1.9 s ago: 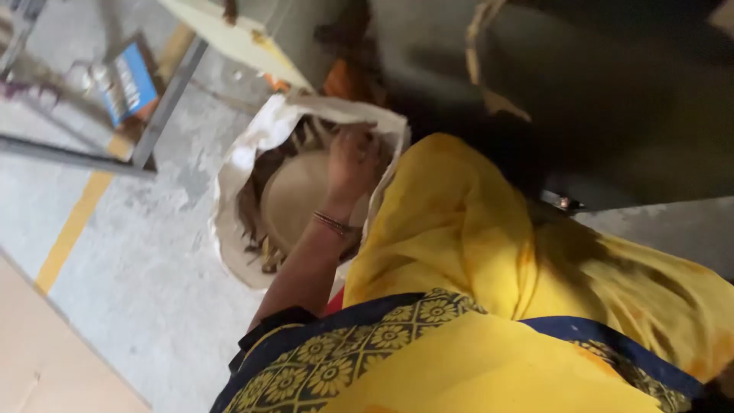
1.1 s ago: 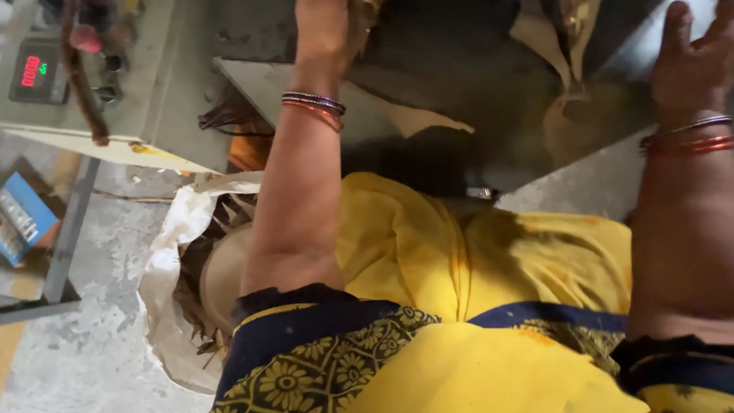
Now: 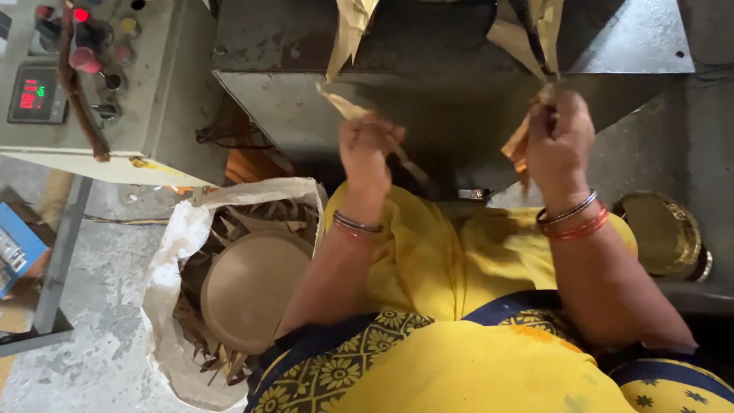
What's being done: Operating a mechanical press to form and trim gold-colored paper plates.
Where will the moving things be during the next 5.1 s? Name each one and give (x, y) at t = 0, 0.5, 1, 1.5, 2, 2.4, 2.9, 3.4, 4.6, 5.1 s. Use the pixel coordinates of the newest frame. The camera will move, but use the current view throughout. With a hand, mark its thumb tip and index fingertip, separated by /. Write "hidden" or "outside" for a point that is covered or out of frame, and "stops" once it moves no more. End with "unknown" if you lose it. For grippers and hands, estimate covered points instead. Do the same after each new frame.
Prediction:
gold paper offcut sheet: (530, 37) (355, 26) (362, 41) (377, 22) outside outside outside (407, 127) (213, 321) (254, 362)
torn gold paper strips: (361, 117) (342, 138) (392, 151) (462, 163) (590, 61) (547, 52) (528, 52) (452, 174) hidden hidden
left hand: (371, 121)/(372, 118) (353, 140)/(354, 138) (402, 169)/(408, 166) (478, 184)/(475, 157) (437, 8)/outside outside outside (387, 187)/(393, 164) (233, 317)/(200, 341) (220, 264)/(177, 269)
right hand: (539, 106)/(540, 101) (494, 59)/(511, 39) (503, 98)/(510, 89) (468, 162)/(465, 150) (602, 20)/outside outside outside (446, 152)/(444, 154) unknown

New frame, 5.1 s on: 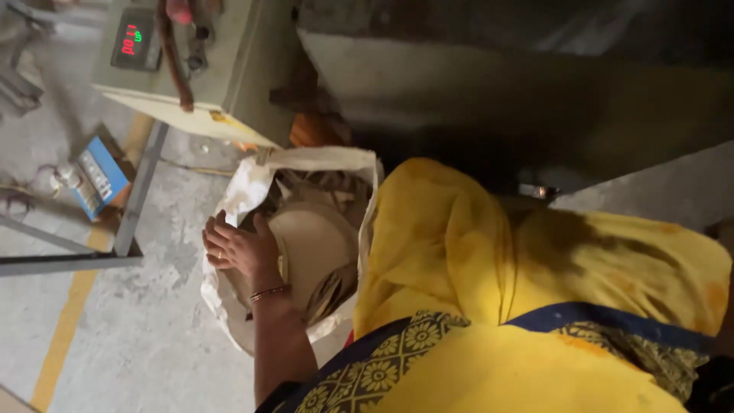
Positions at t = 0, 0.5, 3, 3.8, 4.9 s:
left hand: (260, 216)/(221, 215) (434, 131)/(409, 101) outside outside outside/(415, 1)

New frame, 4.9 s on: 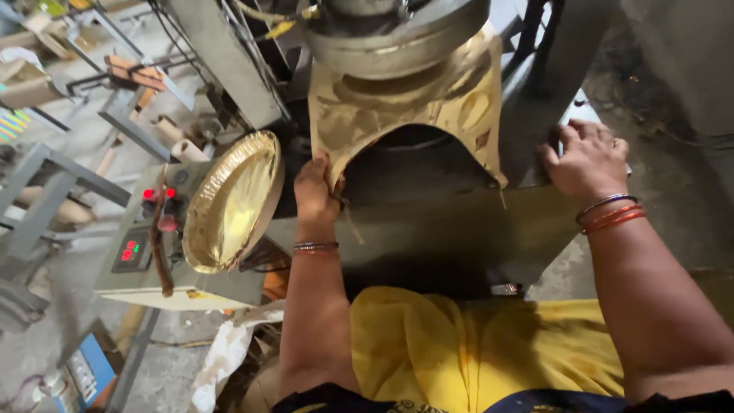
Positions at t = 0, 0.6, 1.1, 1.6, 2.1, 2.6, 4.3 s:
gold foil sheet with arched cutout: (407, 101) (420, 104) (416, 107) (411, 110) (470, 105) (462, 90) outside
left hand: (318, 155)/(325, 157) (316, 153)/(323, 156) (332, 146)/(340, 151) (338, 145)/(338, 148) (445, 147)/(443, 146) (463, 118)/(462, 114) (306, 330)/(286, 310)
right hand: (539, 149)/(558, 128) (534, 151)/(555, 129) (533, 152)/(553, 130) (530, 150)/(552, 129) (534, 152)/(555, 129) (536, 151)/(559, 131) (505, 163)/(522, 145)

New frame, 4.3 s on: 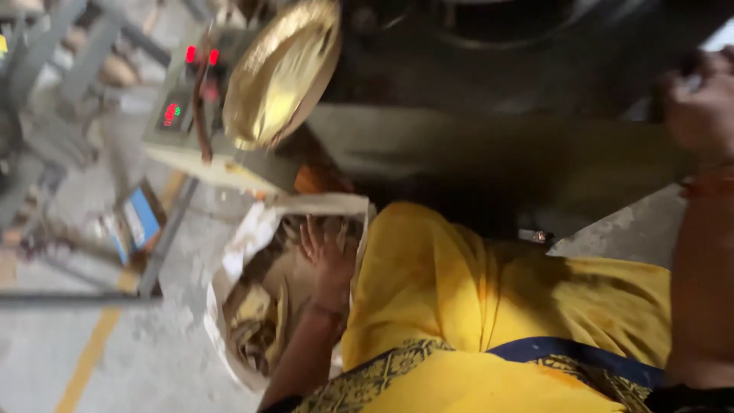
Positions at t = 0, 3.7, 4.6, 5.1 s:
left hand: (355, 243)/(337, 220) (401, 53)/(369, 20) (379, 39)/(392, 46) (374, 41)/(386, 47)
right hand: (642, 84)/(675, 62) (706, 54)/(699, 61) (657, 71)/(688, 43) (654, 70)/(685, 42)

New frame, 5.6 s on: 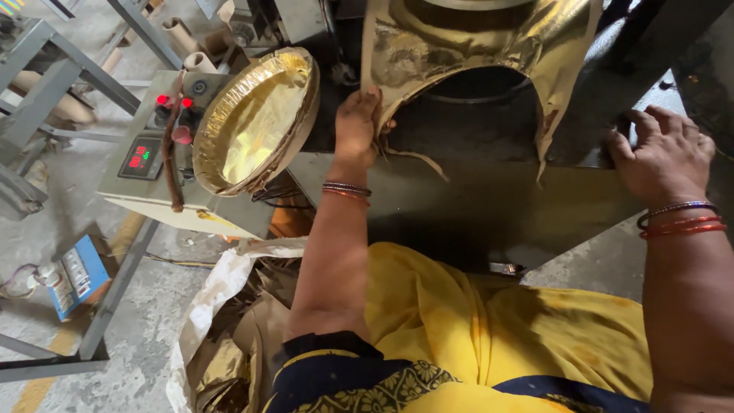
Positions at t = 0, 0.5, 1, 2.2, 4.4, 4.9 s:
gold foil sheet with arched cutout: (476, 46) (476, 47) (474, 40) (555, 58) (238, 317) (254, 334)
left hand: (372, 87)/(383, 94) (374, 82)/(383, 90) (386, 76)/(391, 83) (526, 87)/(498, 81) (292, 309)/(254, 298) (292, 328)/(263, 299)

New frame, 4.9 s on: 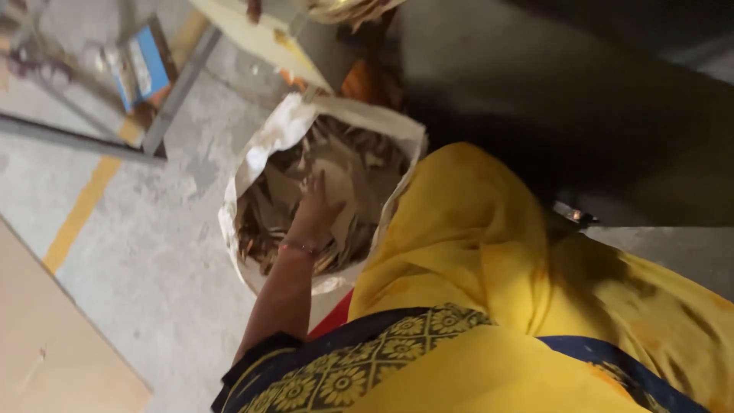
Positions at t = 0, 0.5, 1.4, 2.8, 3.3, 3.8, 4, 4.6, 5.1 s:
gold paper plate: hidden hidden (716, 32) outside outside outside stops
left hand: (345, 204)/(320, 169) (436, 134)/(426, 92) (561, 91)/(574, 86) outside outside outside outside outside outside

